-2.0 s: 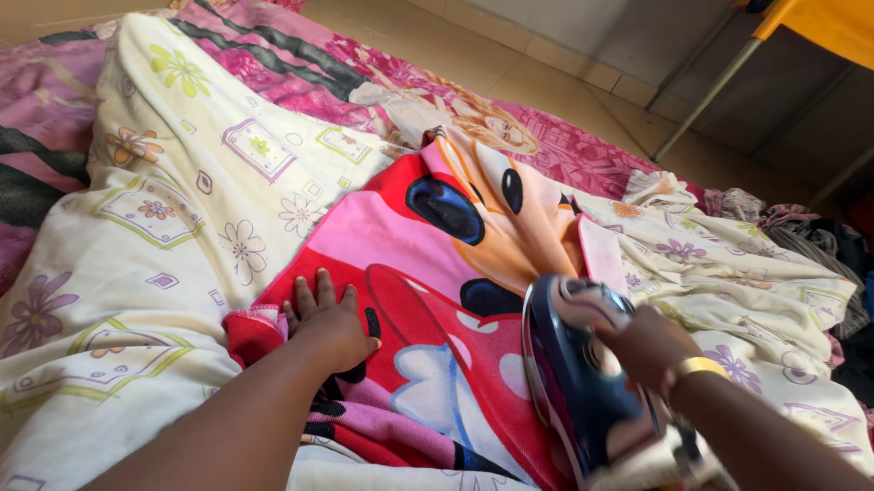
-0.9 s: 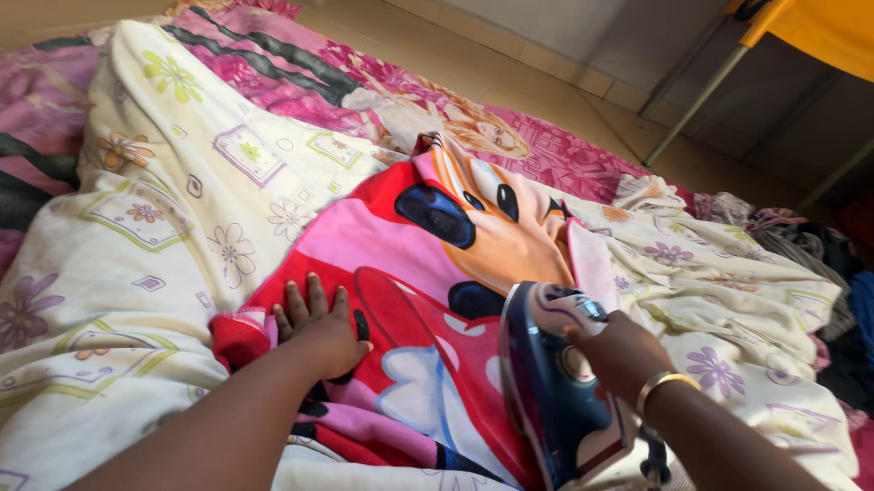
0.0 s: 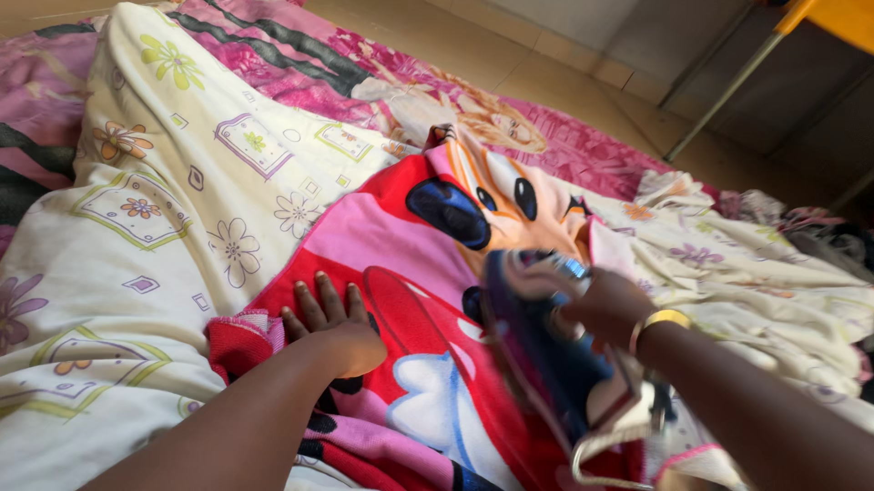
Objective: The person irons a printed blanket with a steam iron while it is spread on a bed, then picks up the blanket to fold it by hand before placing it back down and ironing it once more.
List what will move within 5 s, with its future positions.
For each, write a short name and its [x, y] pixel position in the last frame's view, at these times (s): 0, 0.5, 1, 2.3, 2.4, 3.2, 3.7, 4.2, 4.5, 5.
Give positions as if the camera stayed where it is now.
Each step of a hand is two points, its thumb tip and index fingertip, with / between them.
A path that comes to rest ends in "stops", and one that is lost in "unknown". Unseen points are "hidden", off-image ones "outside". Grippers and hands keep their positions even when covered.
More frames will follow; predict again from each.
blue and white steam iron: [557, 348] [486, 363] [468, 292] [451, 378] [468, 370] [546, 375] [559, 335] [593, 393] [599, 389] [584, 393]
left hand: [366, 333]/[349, 282] [386, 340]/[355, 280] [369, 349]/[355, 275] [346, 233]/[304, 248] [353, 236]/[308, 248] [397, 293]/[366, 284] [399, 329]/[367, 293] [332, 274]/[309, 260] [326, 258]/[318, 255] [317, 231]/[301, 197]
right hand: [561, 313]/[576, 309] [496, 319]/[510, 304] [466, 256]/[483, 245] [459, 344]/[464, 315] [475, 345]/[494, 318] [561, 339]/[578, 332] [568, 297]/[585, 310] [602, 358]/[634, 384] [609, 353]/[633, 374] [591, 346]/[615, 372]

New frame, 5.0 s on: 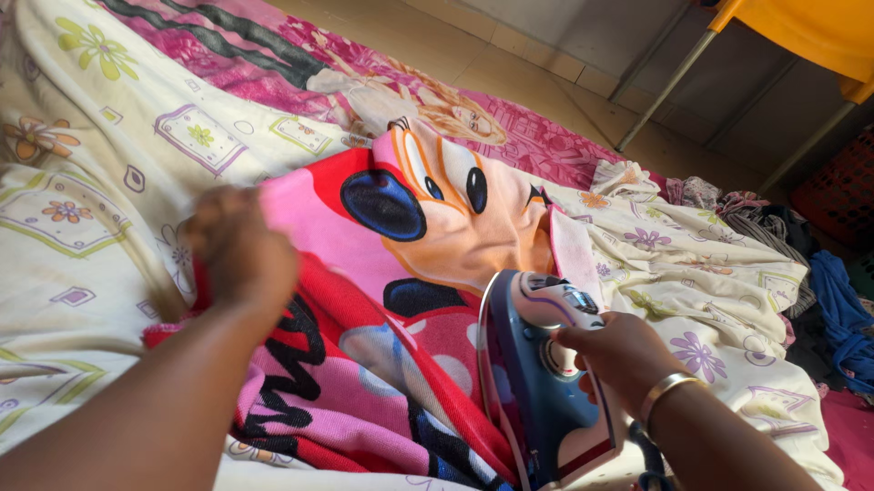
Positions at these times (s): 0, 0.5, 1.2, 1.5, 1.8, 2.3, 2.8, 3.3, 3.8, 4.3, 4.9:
blue and white steam iron: [549, 375] [568, 315] [579, 342] [598, 311] [589, 343] [582, 331] [602, 357] [613, 319] [606, 351] [560, 326] [534, 366]
left hand: [276, 229]/[256, 194] [351, 340]/[340, 276] [352, 345]/[357, 291] [352, 347]/[358, 291] [354, 346]/[359, 291] [353, 343]/[355, 290] [354, 345]/[355, 290] [351, 344]/[349, 287] [355, 343]/[352, 288] [358, 342]/[353, 287] [357, 339]/[354, 281]
right hand: [554, 330]/[577, 353] [572, 278]/[587, 296] [590, 301]/[607, 323] [601, 270]/[619, 291] [594, 301]/[619, 324] [575, 279]/[596, 312] [600, 299]/[625, 332] [614, 279]/[639, 303] [607, 301]/[631, 332] [552, 278]/[574, 302] [547, 342]/[550, 339]

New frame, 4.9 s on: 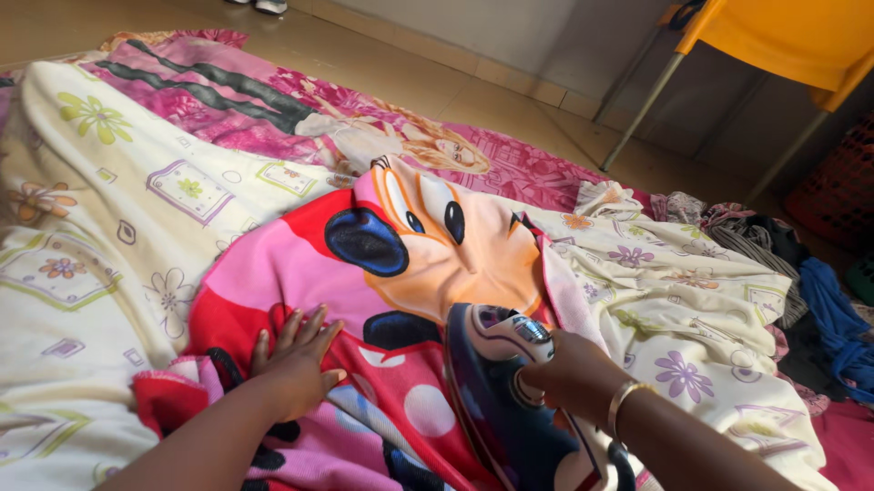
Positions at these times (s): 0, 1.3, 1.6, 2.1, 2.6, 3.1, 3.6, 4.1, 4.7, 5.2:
blue and white steam iron: [516, 398] [461, 368] [455, 355] [456, 361] [465, 353] [473, 348] [455, 345] [443, 332] [424, 348] [416, 341]
left hand: [342, 379]/[339, 321] [445, 355]/[447, 336] [451, 306]/[451, 304] [452, 315]/[453, 312] [439, 305]/[445, 296] [439, 313]/[458, 270] [431, 305]/[446, 263] [340, 357]/[327, 305] [337, 352]/[293, 291] [318, 370]/[297, 309]
right hand: [526, 373]/[531, 369] [491, 386]/[492, 361] [473, 335]/[471, 319] [475, 365]/[466, 332] [478, 327]/[485, 310] [473, 325]/[476, 306] [459, 312]/[467, 296] [447, 302]/[453, 291] [426, 320]/[440, 314] [427, 323]/[424, 299]

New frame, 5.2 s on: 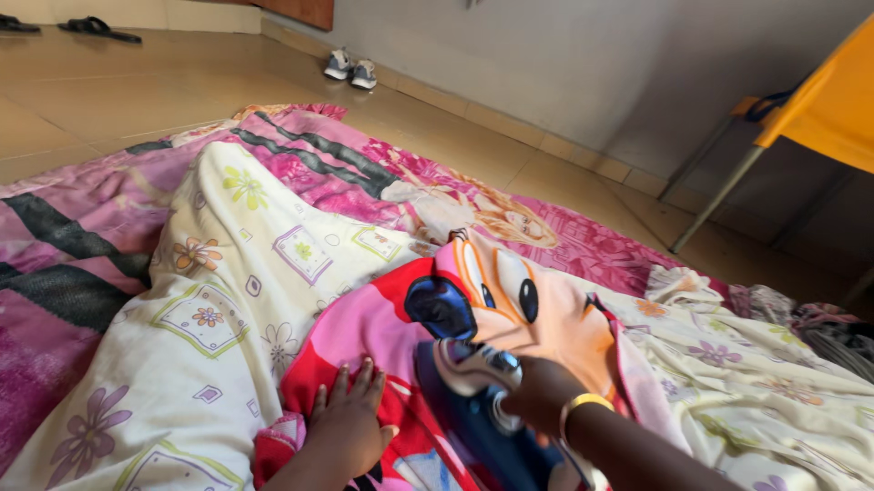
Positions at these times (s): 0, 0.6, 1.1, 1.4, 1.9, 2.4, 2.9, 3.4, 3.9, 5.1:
blue and white steam iron: [492, 420] [489, 427] [482, 379] [500, 460] [462, 382] [464, 435] [442, 393] [435, 400] [457, 406] [530, 389]
red and pink Minnie Mouse blanket: [410, 361] [410, 361] [410, 361] [410, 361] [391, 419] [381, 426] [451, 407] stops
left hand: [393, 435]/[378, 369] [404, 426]/[393, 365] [402, 415]/[401, 367] [392, 418]/[385, 361] [364, 372]/[334, 332] [331, 335]/[333, 323] [387, 310]/[373, 314] [359, 316]/[352, 324] [394, 344]/[376, 324] [428, 455]/[416, 385]
right hand: [506, 404]/[500, 376] [493, 399]/[508, 399] [489, 349]/[501, 340] [523, 448]/[519, 424] [462, 353]/[479, 347] [482, 411]/[485, 392] [434, 364]/[446, 351] [436, 370]/[446, 349] [459, 371]/[473, 372] [531, 350]/[552, 368]

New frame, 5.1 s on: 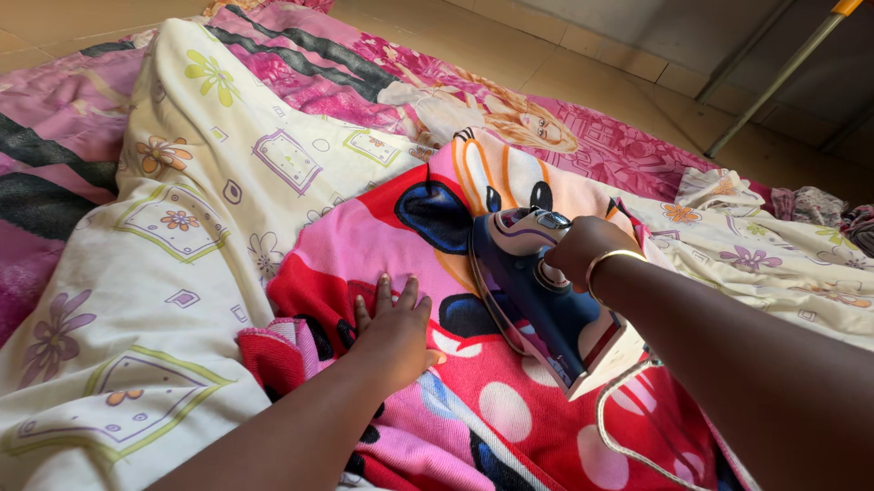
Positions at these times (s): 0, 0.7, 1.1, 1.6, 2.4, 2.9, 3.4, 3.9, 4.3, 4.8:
blue and white steam iron: [546, 297] [617, 376] [619, 320] [629, 389] [629, 374] [637, 346] [648, 367] [658, 358] [657, 338] [660, 385]
right hand: [548, 257]/[571, 276] [624, 340]/[647, 354] [622, 284]/[639, 299] [649, 366]/[668, 370] [647, 349]/[660, 357] [653, 317]/[659, 325] [660, 335]/[676, 353] [665, 319]/[679, 335] [667, 301]/[685, 316] [680, 358]/[697, 369]

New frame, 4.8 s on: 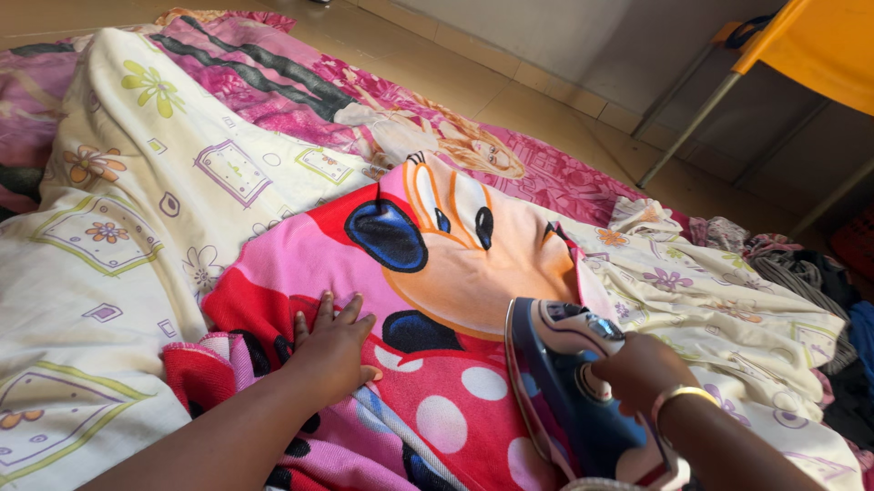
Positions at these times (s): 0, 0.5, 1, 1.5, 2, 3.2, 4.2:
blue and white steam iron: [584, 396] [583, 350] [556, 397] [546, 337] [523, 397] [461, 369] [443, 375]
red and pink Minnie Mouse blanket: [407, 334] [407, 334] [407, 334] [407, 334] [407, 334] [407, 334] [368, 287]
left hand: [374, 382]/[370, 317] [376, 381]/[372, 315] [379, 379]/[373, 314] [379, 378]/[372, 312] [378, 379]/[374, 315] [371, 367]/[366, 294] [346, 327]/[337, 306]
right hand: [601, 369]/[616, 379] [591, 313]/[605, 326] [576, 377]/[587, 377] [553, 307]/[567, 315] [541, 380]/[550, 372] [475, 346]/[485, 334] [461, 359]/[478, 338]

